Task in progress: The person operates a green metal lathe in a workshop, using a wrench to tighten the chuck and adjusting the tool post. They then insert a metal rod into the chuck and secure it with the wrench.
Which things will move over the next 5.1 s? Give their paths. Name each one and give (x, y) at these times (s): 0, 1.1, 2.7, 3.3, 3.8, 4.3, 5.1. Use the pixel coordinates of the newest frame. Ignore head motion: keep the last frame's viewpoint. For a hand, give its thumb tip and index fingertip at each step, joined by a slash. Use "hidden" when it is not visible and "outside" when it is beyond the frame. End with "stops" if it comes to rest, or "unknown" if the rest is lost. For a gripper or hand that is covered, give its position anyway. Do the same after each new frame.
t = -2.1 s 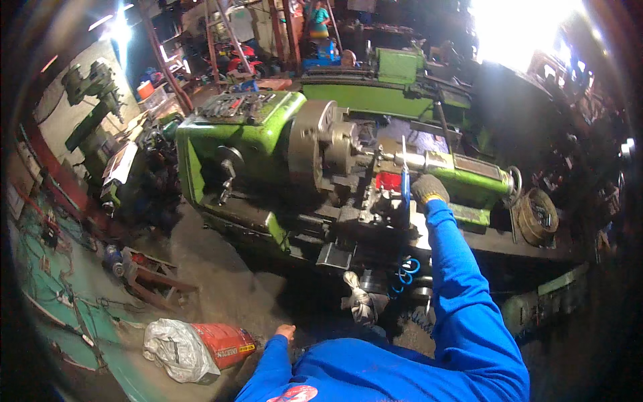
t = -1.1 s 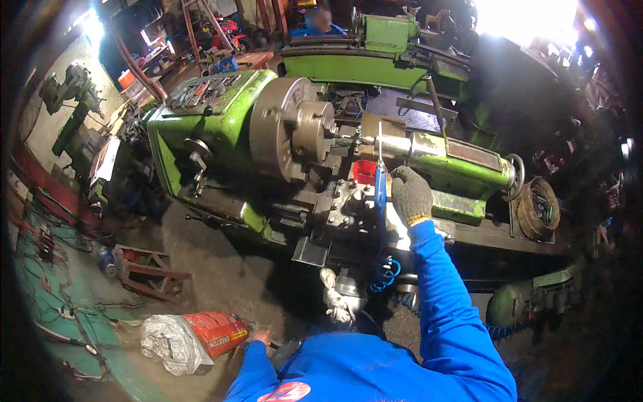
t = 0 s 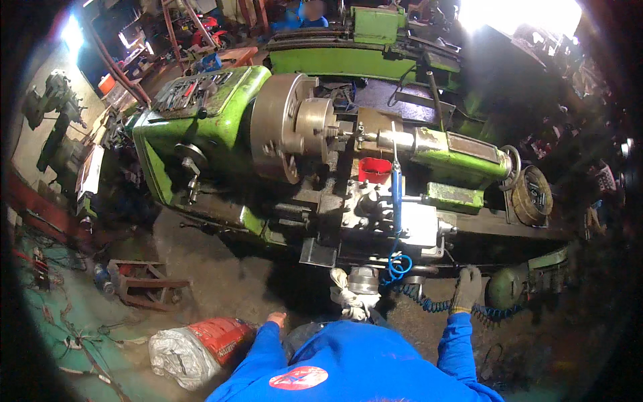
small red-handled brush: (380, 172) (380, 172) (380, 172) (380, 172) (377, 170) (384, 167) (394, 161)
left hand: (288, 318)/(285, 316) (268, 241)/(268, 243) (294, 277)/(280, 267) (300, 232)/(297, 222) (351, 171)/(345, 161) (358, 168)/(358, 162) (320, 199)/(313, 190)
right hand: (465, 270)/(467, 266) (432, 347)/(436, 346) (478, 287)/(482, 284) (402, 173)/(408, 159) (388, 174)/(386, 168) (382, 166)/(381, 166) (407, 160)/(407, 155)

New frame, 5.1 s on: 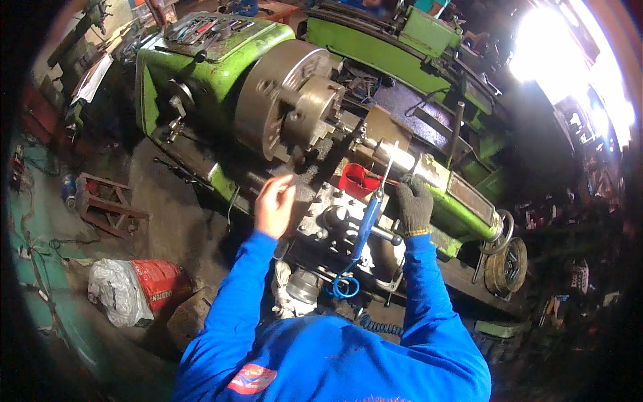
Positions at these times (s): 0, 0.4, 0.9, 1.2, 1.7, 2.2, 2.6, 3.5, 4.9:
small red-handled brush: (387, 182) (390, 181) (392, 181) (404, 177) (360, 124) (353, 112) (350, 115) (350, 112) (352, 118)
left hand: (293, 189)/(289, 177) (218, 290)/(216, 286) (224, 339)/(224, 342) (217, 335)/(217, 334) (227, 353)/(225, 352) (234, 353)/(233, 353) (240, 361)/(238, 361) (241, 359)/(240, 359) (239, 354)/(237, 354)
right hand: (401, 185)/(403, 180) (399, 189)/(401, 183) (401, 182)/(403, 180) (412, 188)/(415, 185) (375, 118)/(375, 115) (360, 105)/(363, 106) (360, 104)/(361, 108) (361, 103)/(363, 107) (360, 110)/(361, 108)

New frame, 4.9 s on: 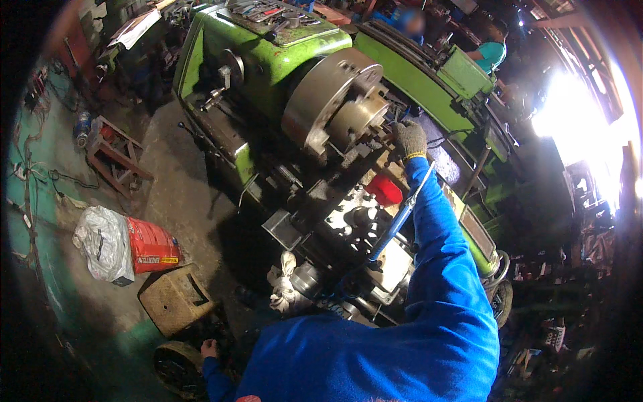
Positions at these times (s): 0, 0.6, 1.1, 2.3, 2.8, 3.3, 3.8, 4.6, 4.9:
small red-handled brush: (387, 134) (383, 138) (371, 151) hidden hidden hidden (388, 116) (391, 118) (401, 126)
left hand: (213, 338)/(212, 337) (216, 340)/(215, 340) (213, 338)/(210, 336) (213, 338)/(211, 337) (212, 335)/(211, 334) (212, 334)/(210, 334) (204, 331)/(201, 330) (223, 275)/(221, 273) (239, 243)/(237, 240)
right hand: (395, 128)/(395, 127) (389, 143)/(389, 138) (378, 168)/(380, 161) (368, 163)/(369, 156) (365, 157)/(368, 157) (369, 159)/(373, 157) (395, 127)/(395, 128) (398, 136)/(396, 137) (410, 140)/(410, 140)

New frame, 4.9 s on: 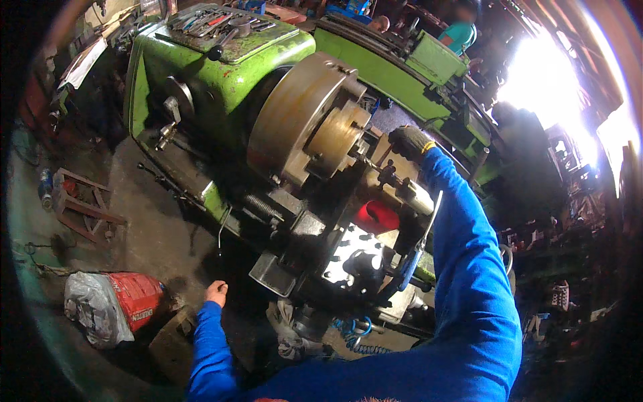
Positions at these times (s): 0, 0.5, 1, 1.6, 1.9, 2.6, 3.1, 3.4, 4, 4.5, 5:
small red-handled brush: (380, 134) (362, 150) (361, 150) (364, 154) (359, 158) (375, 152) (370, 151) (367, 147) (416, 161) (425, 213) (386, 218)
bent metal lathe lever with black knob: (220, 237) (220, 237) (220, 237) (218, 238) (217, 239) (218, 235) (216, 234) (214, 234) (216, 213) (215, 229) (215, 229)
left hand: (226, 285)/(224, 282) (215, 319)/(211, 318) (223, 289)/(220, 288) (226, 265)/(216, 259) (222, 265)/(212, 259) (220, 259)/(209, 255) (223, 252)/(209, 249) (215, 246)/(212, 250) (211, 214)/(204, 222) (219, 333)/(207, 327) (199, 347)/(195, 345)
right hand: (392, 148)/(392, 147) (368, 141)/(364, 143) (370, 144)/(367, 142) (363, 172)/(368, 159) (366, 180)/(371, 169) (384, 144)/(380, 143) (386, 153)/(374, 145) (382, 141)/(373, 135) (437, 162)/(433, 162) (445, 226)/(442, 220) (399, 230)/(399, 221)

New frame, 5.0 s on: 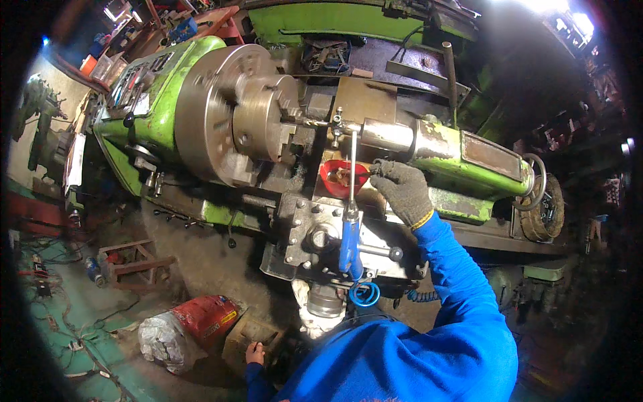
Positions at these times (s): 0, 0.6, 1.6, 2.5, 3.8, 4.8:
small red-handled brush: (356, 173) (348, 172) (369, 170) (317, 104) (335, 81) (345, 107)
left hand: (259, 341)/(257, 340) (269, 359)/(262, 359) (282, 357)/(280, 358) (298, 374)/(296, 373) (300, 379)/(299, 381) (287, 371)/(286, 372)
right hand: (376, 181)/(375, 170) (364, 182)/(362, 172) (388, 171)/(388, 166) (340, 97)/(337, 93) (347, 75)/(344, 70) (372, 83)/(370, 78)

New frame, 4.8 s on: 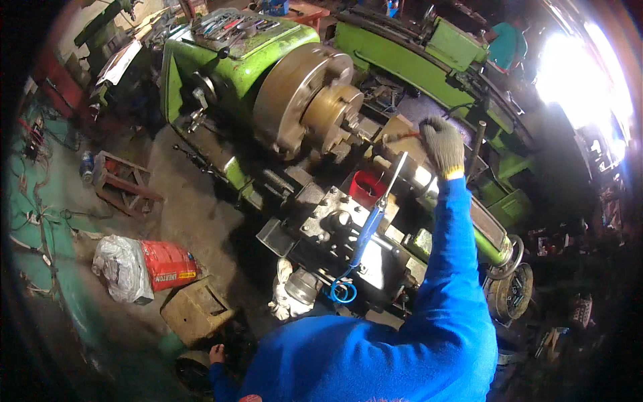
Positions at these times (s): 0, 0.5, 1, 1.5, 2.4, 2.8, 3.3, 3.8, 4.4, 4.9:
small red-handled brush: (400, 137) (380, 175) hidden hidden hidden hidden hidden hidden hidden hidden
left hand: (219, 341)/(217, 341) (214, 311)/(214, 313) (209, 306)/(205, 305) (220, 266)/(220, 269) (242, 276)/(241, 278) (244, 279)/(242, 279) (241, 278)/(240, 278) (216, 278)/(214, 275) (217, 311)/(218, 314) (224, 319)/(225, 321)
right hand: (428, 130)/(426, 126) (392, 187)/(391, 176) (419, 192)/(419, 186) (401, 203)/(408, 202) (400, 197)/(410, 199) (402, 198)/(410, 199) (402, 195)/(412, 195) (405, 199)/(409, 199) (400, 201)/(402, 197) (393, 204)/(395, 199)

